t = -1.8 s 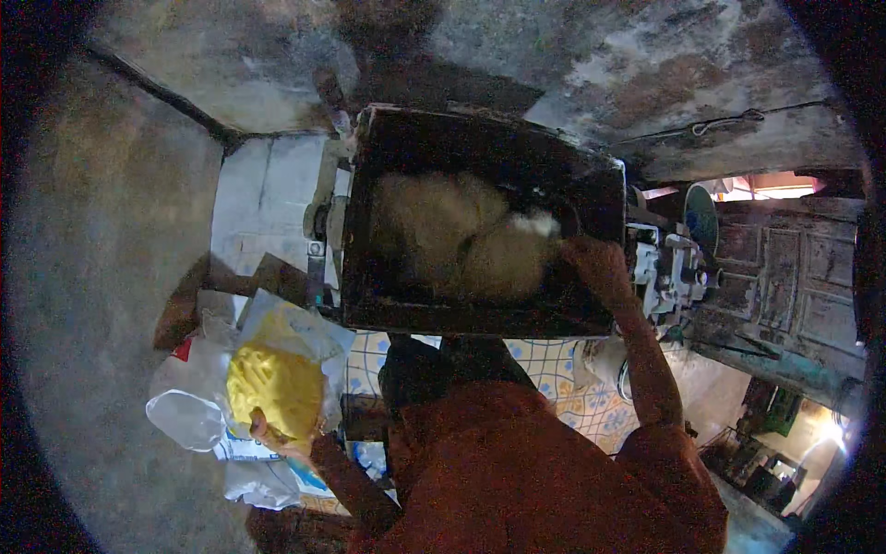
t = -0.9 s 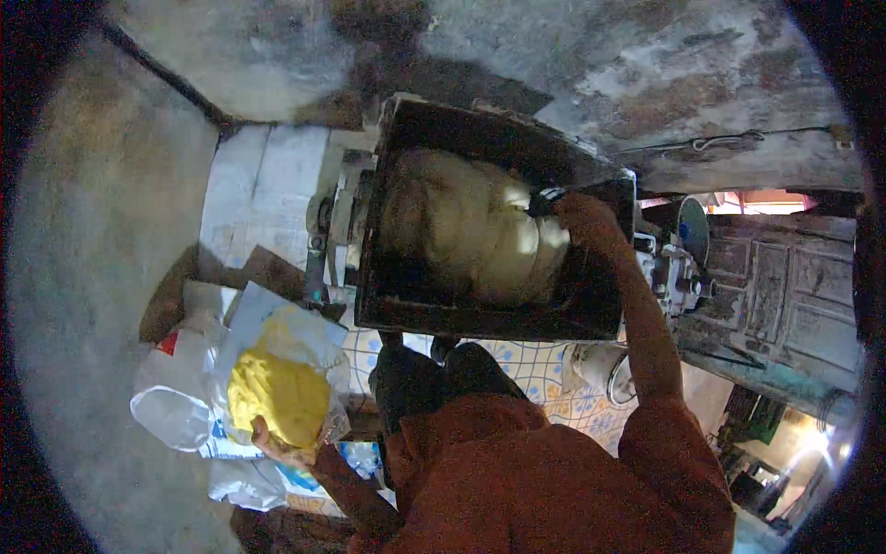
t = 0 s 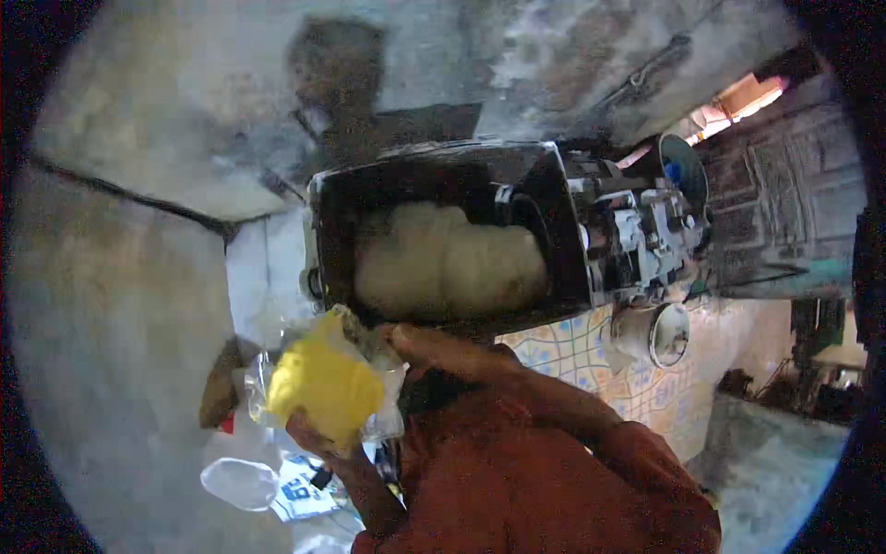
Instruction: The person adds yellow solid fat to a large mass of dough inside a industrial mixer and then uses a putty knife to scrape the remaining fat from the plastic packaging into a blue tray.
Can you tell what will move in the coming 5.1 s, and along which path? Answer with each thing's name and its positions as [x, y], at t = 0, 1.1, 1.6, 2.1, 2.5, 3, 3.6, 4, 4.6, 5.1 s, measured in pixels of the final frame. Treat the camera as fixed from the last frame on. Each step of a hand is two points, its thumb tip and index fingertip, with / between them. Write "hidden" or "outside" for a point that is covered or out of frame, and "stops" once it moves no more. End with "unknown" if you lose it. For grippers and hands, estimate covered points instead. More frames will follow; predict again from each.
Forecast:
large yellow fat block: [325, 386] [335, 464] [344, 445] [337, 448] [326, 473] [327, 478] [329, 474] [324, 489] [308, 466] [320, 469]
clear plastic sheet: [330, 371] [338, 433] [347, 414] [345, 418] [331, 446] [334, 455] [338, 451] [328, 464] [316, 442] [327, 445]
left hand: [325, 411]/[296, 408] [322, 479]/[312, 452] [308, 465]/[308, 445] [307, 474]/[304, 456] [310, 500]/[301, 488] [313, 506]/[305, 497] [314, 503]/[307, 495] [309, 505]/[303, 497] [303, 493]/[297, 486] [310, 498]/[304, 491]
right hand: [415, 333]/[412, 336] [355, 407]/[343, 399] [366, 387]/[354, 386] [393, 356]/[390, 357] [506, 259]/[508, 254] [496, 249]/[495, 239] [488, 272]/[466, 266] [475, 243]/[460, 217] [517, 263]/[516, 256] [482, 302]/[462, 298]

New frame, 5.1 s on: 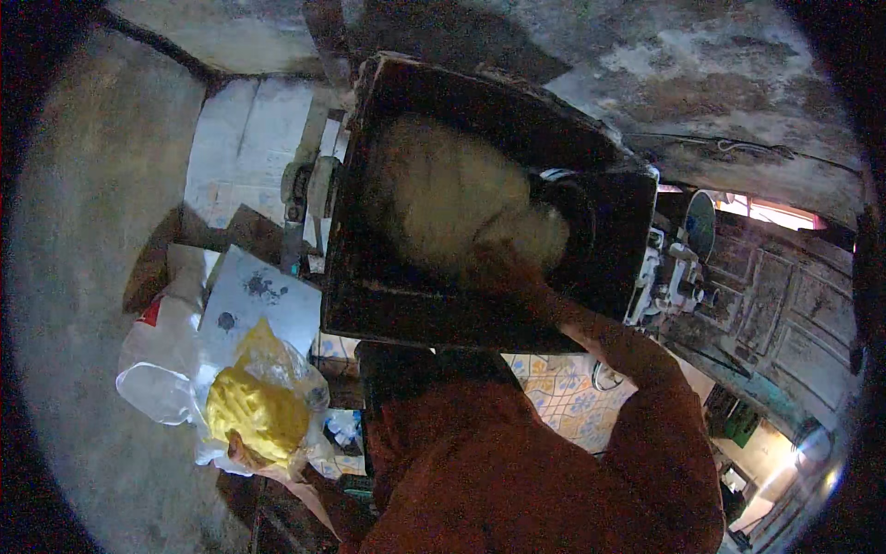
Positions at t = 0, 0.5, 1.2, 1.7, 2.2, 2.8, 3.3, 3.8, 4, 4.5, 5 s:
large yellow fat block: [257, 414] [262, 413] [253, 406] [261, 411] [259, 416] [243, 396] [249, 403] [251, 405] [255, 402] [258, 408] [241, 381]
clear plastic sheet: [270, 386] [272, 389] [268, 383] [273, 387] [268, 396] [256, 374] [263, 380] [264, 384] [269, 380] [269, 390] [253, 362]
left hand: [243, 450]/[234, 435] [244, 448]/[236, 431] [244, 445]/[236, 429] [244, 449]/[236, 434] [241, 445]/[234, 429] [231, 436]/[225, 420] [236, 441]/[230, 426] [239, 443]/[233, 429] [240, 443]/[234, 428] [240, 445]/[234, 431] [221, 424]/[216, 407]
right hand: [496, 281]/[478, 269] [532, 248]/[517, 228] [567, 272]/[569, 261] [492, 297]/[477, 279] [508, 250]/[495, 228] [593, 261]/[596, 252] [538, 295]/[536, 278] [551, 265]/[554, 257] [539, 278]/[540, 264] [486, 242]/[464, 225] [542, 238]/[558, 177]

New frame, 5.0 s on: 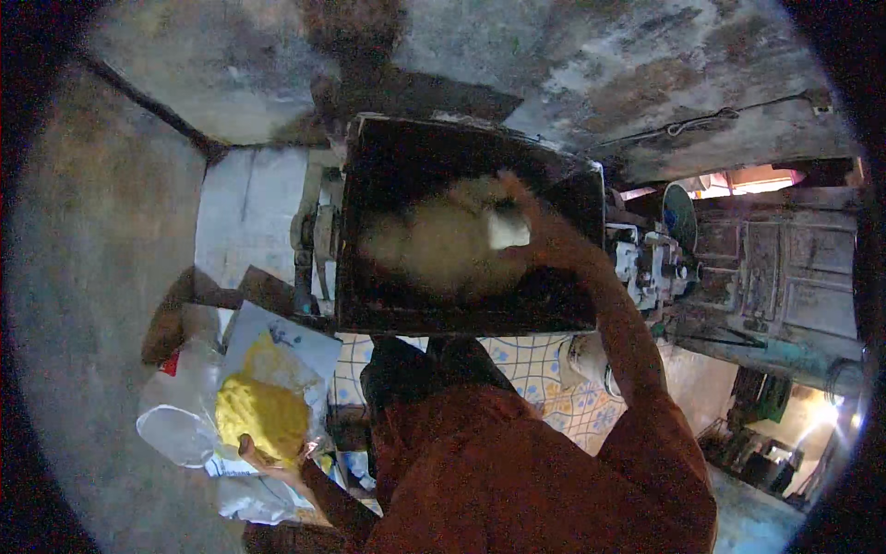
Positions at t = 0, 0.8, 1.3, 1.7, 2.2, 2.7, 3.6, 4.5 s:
large yellow fat block: [263, 417] [450, 304] [589, 242] [602, 221] [521, 272] hidden hidden hidden
clear plastic sheet: [275, 391] [446, 262] [539, 211] [553, 175] [561, 177] [570, 194] [488, 422] [483, 424]
rounded yellow fat block: hidden hidden hidden hidden hidden [538, 470] [538, 470] [526, 454]
clear plastic sheet: hidden hidden hidden hidden hidden hidden [552, 465] [511, 446]
left hand: [247, 448]/[242, 436] [388, 271]/[426, 265] [518, 180]/[518, 189] [540, 142]/[543, 142] [544, 121]/[546, 121] [551, 89]/[559, 109] [529, 381]/[517, 374] [506, 433]/[521, 426]
right hand: [509, 240]/[513, 189] [519, 273]/[489, 264] [626, 216]/[610, 201] [628, 192]/[617, 177] [628, 202]/[615, 189] [652, 226]/[644, 216] [489, 465]/[485, 462] [487, 451]/[479, 456]

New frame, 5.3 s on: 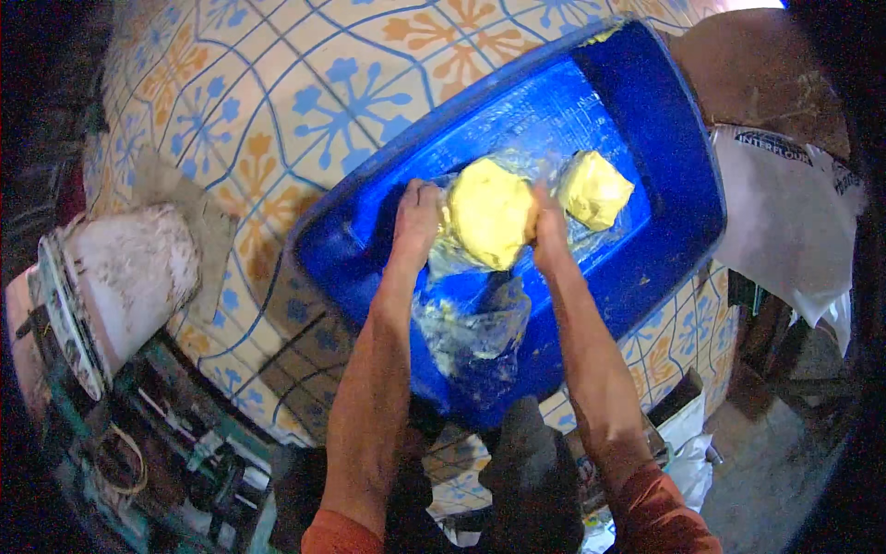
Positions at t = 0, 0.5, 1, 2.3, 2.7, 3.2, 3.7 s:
left hand: [436, 190]/[438, 194] outside unknown
right hand: [541, 185]/[532, 192] [739, 522]/[615, 522] unknown

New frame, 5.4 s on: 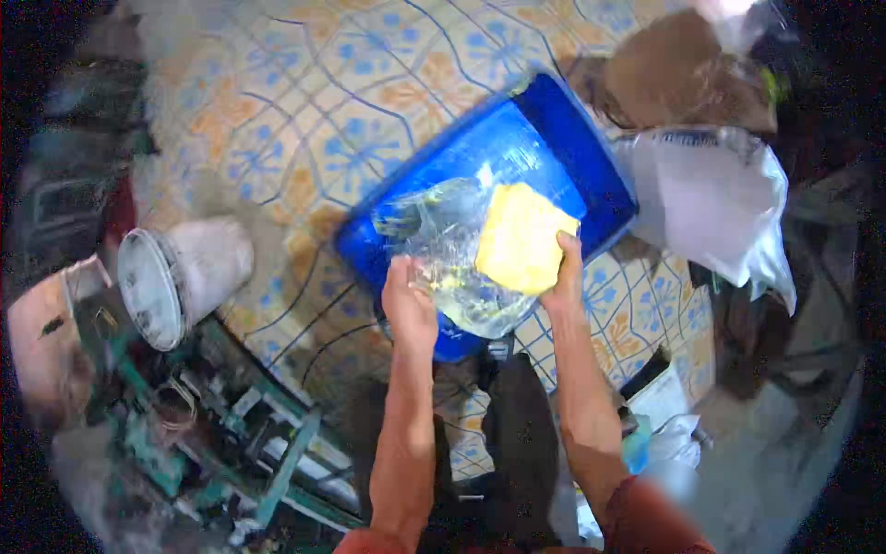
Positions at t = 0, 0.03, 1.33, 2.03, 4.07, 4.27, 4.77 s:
small square yellow fat block: [525, 238] [523, 244] [276, 524] hidden hidden hidden hidden
clear plastic sheet: [478, 270] [477, 284] outside [120, 226] outside outside outside
blue plastic tray: [487, 208] [487, 208] [487, 208] [487, 208] outside outside outside
left hand: [400, 259]/[417, 255] [390, 275]/[409, 268] outside/[254, 537] [95, 308]/[119, 306] outside outside outside
right hand: [563, 233]/[541, 216] [563, 240]/[538, 221] [201, 473]/[238, 484] [133, 209]/[138, 212] outside outside outside

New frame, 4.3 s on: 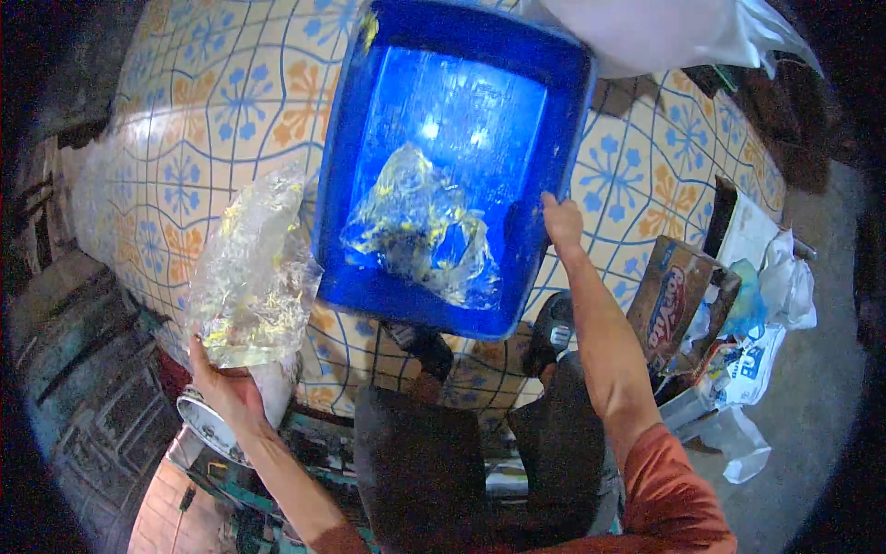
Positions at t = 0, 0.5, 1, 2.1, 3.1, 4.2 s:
clear plastic sheet: [419, 230] [419, 230] [419, 230] [419, 230] [366, 180] [372, 174]
clear plastic sheet: [256, 274] [274, 345] [436, 188] hidden [511, 216] [511, 216]
blue plastic tray: [450, 166] [426, 185] [420, 172] stops
left hand: [201, 358]/[207, 338] [236, 404]/[238, 382] [372, 202]/[396, 171] [451, 151]/[437, 144] [339, 245]/[328, 231] [353, 209]/[351, 222]
right hand: [538, 205]/[548, 215] [485, 257]/[484, 260] [503, 278]/[503, 290] [702, 412]/[702, 417] [705, 343]/[709, 339] [524, 227]/[520, 215]

